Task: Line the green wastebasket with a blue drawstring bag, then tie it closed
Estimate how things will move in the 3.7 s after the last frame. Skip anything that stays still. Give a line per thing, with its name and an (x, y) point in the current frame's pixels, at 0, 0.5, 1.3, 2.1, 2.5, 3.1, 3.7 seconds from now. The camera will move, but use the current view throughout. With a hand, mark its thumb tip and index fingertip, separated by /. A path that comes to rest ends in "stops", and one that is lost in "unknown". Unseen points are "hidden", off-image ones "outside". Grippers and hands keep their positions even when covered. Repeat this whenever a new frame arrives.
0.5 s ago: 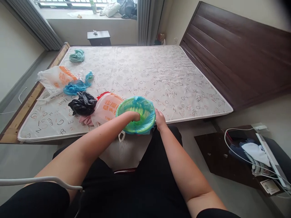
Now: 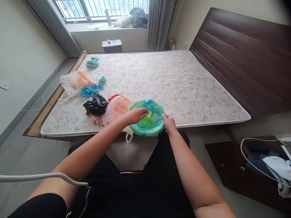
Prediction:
green plastic wastebasket: (146, 119) (146, 116) (146, 112) stops
blue bag with red drawstring: (148, 117) (148, 114) (148, 110) stops
left hand: (146, 116)/(147, 115) (111, 130)/(111, 130) (116, 130)/(116, 130) (116, 131)/(117, 131) (115, 130)/(116, 130) stops

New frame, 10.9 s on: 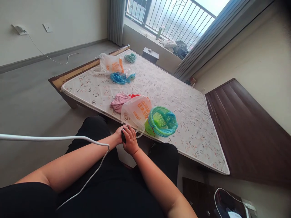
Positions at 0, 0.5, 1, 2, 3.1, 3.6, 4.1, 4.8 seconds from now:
green plastic wastebasket: (160, 122) (160, 122) (160, 122) (160, 122) (161, 122) (164, 126) (162, 129) (160, 130)
blue bag with red drawstring: (163, 121) (163, 121) (163, 121) (163, 121) (163, 121) (165, 125) (162, 129) (160, 129)
black plastic bag: (124, 136) (126, 133) (128, 130) (156, 121) (156, 121) (154, 124) (152, 127) (153, 128)
right hand: (124, 140)/(122, 129) (119, 137)/(118, 129) (129, 123)/(127, 124) (179, 137)/(179, 135) (171, 135)/(172, 138) (171, 137)/(170, 136) (172, 139)/(170, 137) (172, 138)/(170, 133)

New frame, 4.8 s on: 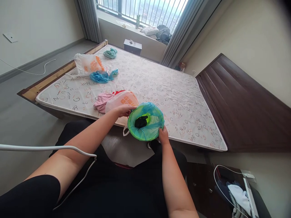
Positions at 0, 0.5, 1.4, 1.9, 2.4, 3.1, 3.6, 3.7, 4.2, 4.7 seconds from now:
green plastic wastebasket: (145, 122) (142, 124) (143, 124) (149, 116) stops
left hand: (138, 107)/(135, 109) (140, 104)/(138, 106) (151, 115)/(151, 118) (146, 133)/(148, 134) (135, 116)/(135, 106) (135, 123)/(134, 123) (119, 108)/(117, 113) (117, 106)/(117, 111) (122, 116)/(120, 117) (123, 102)/(124, 108)
right hand: (160, 128)/(159, 124) (158, 129)/(157, 124) (158, 127)/(158, 121) (162, 125)/(161, 124) (164, 121)/(167, 120) (180, 115)/(184, 108) (170, 125)/(172, 129) (176, 123)/(177, 129) (198, 121)/(193, 125) (179, 116)/(176, 120)

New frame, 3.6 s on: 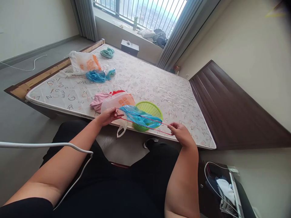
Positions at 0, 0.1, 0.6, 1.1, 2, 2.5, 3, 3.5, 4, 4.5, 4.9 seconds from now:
blue bag with red drawstring: (142, 117) (142, 117) (144, 117) (146, 118) (143, 119) (143, 124) (146, 122) (141, 122) stops
left hand: (118, 108)/(116, 113) (116, 106)/(116, 111) (122, 115)/(119, 117) (123, 102)/(124, 107) (129, 102)/(132, 100) (147, 120)/(142, 118) (145, 121)/(147, 120) (148, 127)/(148, 128) (146, 125)/(145, 128) (142, 119)/(142, 121) (143, 124)/(143, 124)
right hand: (167, 125)/(168, 128) (172, 123)/(173, 128) (192, 121)/(187, 124) (176, 116)/(173, 120) (152, 113)/(151, 116) (146, 115)/(147, 114) (159, 113)/(158, 110) (142, 118)/(140, 116) (148, 116)/(143, 111) (140, 124)/(140, 125) (143, 121)/(141, 119)

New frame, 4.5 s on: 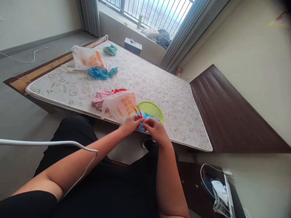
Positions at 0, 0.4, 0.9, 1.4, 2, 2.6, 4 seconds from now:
green plastic wastebasket: (149, 114) (149, 114) (149, 114) (149, 114) (149, 114) (149, 114) (141, 117)
blue bag with red drawstring: (145, 120) (146, 121) (143, 121) (142, 122) (144, 122) (147, 119) (155, 111)
left hand: (145, 119)/(144, 121) (146, 124)/(145, 124) (142, 123)/(145, 122) (141, 125)/(144, 122) (142, 125)/(145, 123) (132, 113)/(136, 113) (129, 127)/(126, 125)
right hand: (143, 124)/(143, 124) (146, 121)/(144, 118) (146, 119)/(144, 120) (143, 120)/(142, 119) (141, 124)/(139, 119) (161, 116)/(163, 116) (165, 103)/(166, 101)

